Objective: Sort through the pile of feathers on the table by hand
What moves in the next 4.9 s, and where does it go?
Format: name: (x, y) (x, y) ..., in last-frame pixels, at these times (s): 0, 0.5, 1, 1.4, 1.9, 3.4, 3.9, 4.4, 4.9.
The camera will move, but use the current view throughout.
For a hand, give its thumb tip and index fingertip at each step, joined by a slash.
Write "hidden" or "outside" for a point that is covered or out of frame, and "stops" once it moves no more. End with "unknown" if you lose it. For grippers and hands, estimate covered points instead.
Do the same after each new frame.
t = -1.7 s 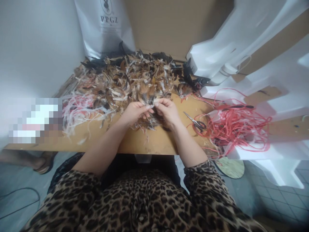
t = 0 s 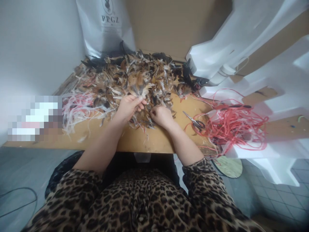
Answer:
bunch of brown feathers: (139, 86) (142, 90) (145, 94) stops
left hand: (147, 96)/(146, 103) (149, 100)/(148, 105) (151, 105)/(152, 108) (152, 106)/(152, 109) (152, 105)/(151, 109) (152, 108)/(151, 109) (151, 104)/(150, 108) (153, 106)/(151, 110) (152, 106)/(151, 110)
right hand: (152, 113)/(151, 115) (159, 104)/(160, 106) (153, 102)/(155, 104) stops

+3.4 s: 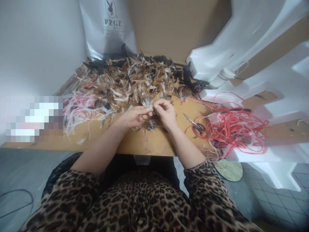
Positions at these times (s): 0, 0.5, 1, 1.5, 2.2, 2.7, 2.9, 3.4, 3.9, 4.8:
left hand: (153, 110)/(152, 111) (152, 106)/(151, 110) (154, 108)/(152, 112) (153, 108)/(152, 112) (152, 109)/(150, 114) (153, 109)/(152, 114) (153, 110)/(152, 115) (155, 115)/(153, 117) (150, 117)/(151, 120) (152, 108)/(151, 110)
right hand: (154, 105)/(154, 106) (154, 104)/(153, 106) (152, 105)/(154, 108) (153, 105)/(154, 107) (152, 108)/(153, 107) (152, 105)/(155, 109) (152, 106)/(155, 109) (151, 109)/(155, 112) (147, 113)/(150, 112) (151, 108)/(153, 105)

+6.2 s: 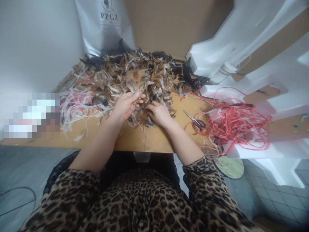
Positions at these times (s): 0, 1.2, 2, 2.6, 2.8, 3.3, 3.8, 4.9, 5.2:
bunch of brown feathers: (137, 83) (145, 96) (146, 93) (147, 94) (147, 94) (146, 95) (137, 82) (137, 84) (138, 87)
left hand: (141, 93)/(141, 95) (149, 107)/(148, 106) (151, 104)/(150, 106) (152, 105)/(150, 109) (152, 105)/(150, 108) (151, 105)/(150, 109) (140, 91)/(139, 94) (142, 93)/(141, 97) (145, 96)/(144, 98)
right hand: (148, 111)/(145, 109) (154, 101)/(155, 101) (151, 100)/(154, 103) (151, 102)/(154, 104) (151, 101)/(153, 104) (150, 102)/(152, 104) (147, 110)/(145, 110) (147, 108)/(146, 108) (156, 99)/(159, 100)

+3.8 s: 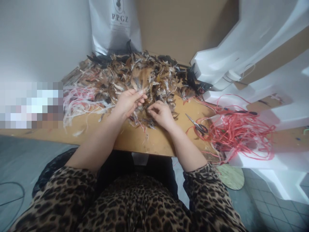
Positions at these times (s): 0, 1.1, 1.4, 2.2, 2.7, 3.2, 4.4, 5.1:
bunch of brown feathers: (142, 81) (142, 83) (144, 86) (148, 89) (150, 92) (152, 92) (145, 85) (149, 93)
left hand: (145, 91)/(144, 93) (147, 93)/(145, 96) (149, 95)/(148, 98) (152, 100)/(153, 102) (154, 103)/(153, 106) (157, 105)/(154, 108) (150, 95)/(149, 99) (154, 105)/(155, 107)
right hand: (150, 110)/(148, 110) (150, 108)/(149, 109) (160, 99)/(163, 101) (157, 99)/(159, 100) (156, 100)/(159, 104) (154, 102)/(157, 105) (154, 116)/(153, 117) (157, 101)/(160, 104)

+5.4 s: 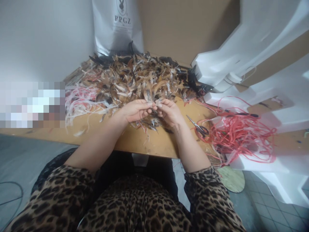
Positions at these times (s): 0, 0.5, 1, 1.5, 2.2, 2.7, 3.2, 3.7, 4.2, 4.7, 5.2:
right hand: (157, 105)/(159, 105) (157, 103)/(161, 106) (156, 105)/(158, 107) (154, 121)/(154, 122) (162, 101)/(164, 104) (159, 99)/(162, 103) (155, 102)/(157, 103) (158, 101)/(159, 103) (157, 100)/(158, 104) (156, 101)/(159, 106) (156, 102)/(158, 106)

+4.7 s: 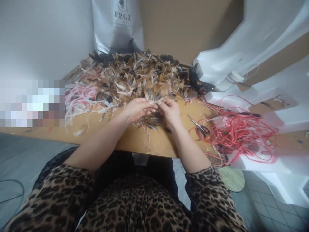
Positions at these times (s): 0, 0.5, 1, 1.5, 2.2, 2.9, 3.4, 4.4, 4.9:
right hand: (157, 100)/(160, 105) (156, 101)/(159, 105) (156, 104)/(161, 106) (157, 102)/(161, 105) (158, 102)/(162, 104) (157, 103)/(160, 103) (156, 102)/(161, 105) (151, 123)/(150, 125) (164, 105)/(161, 106)

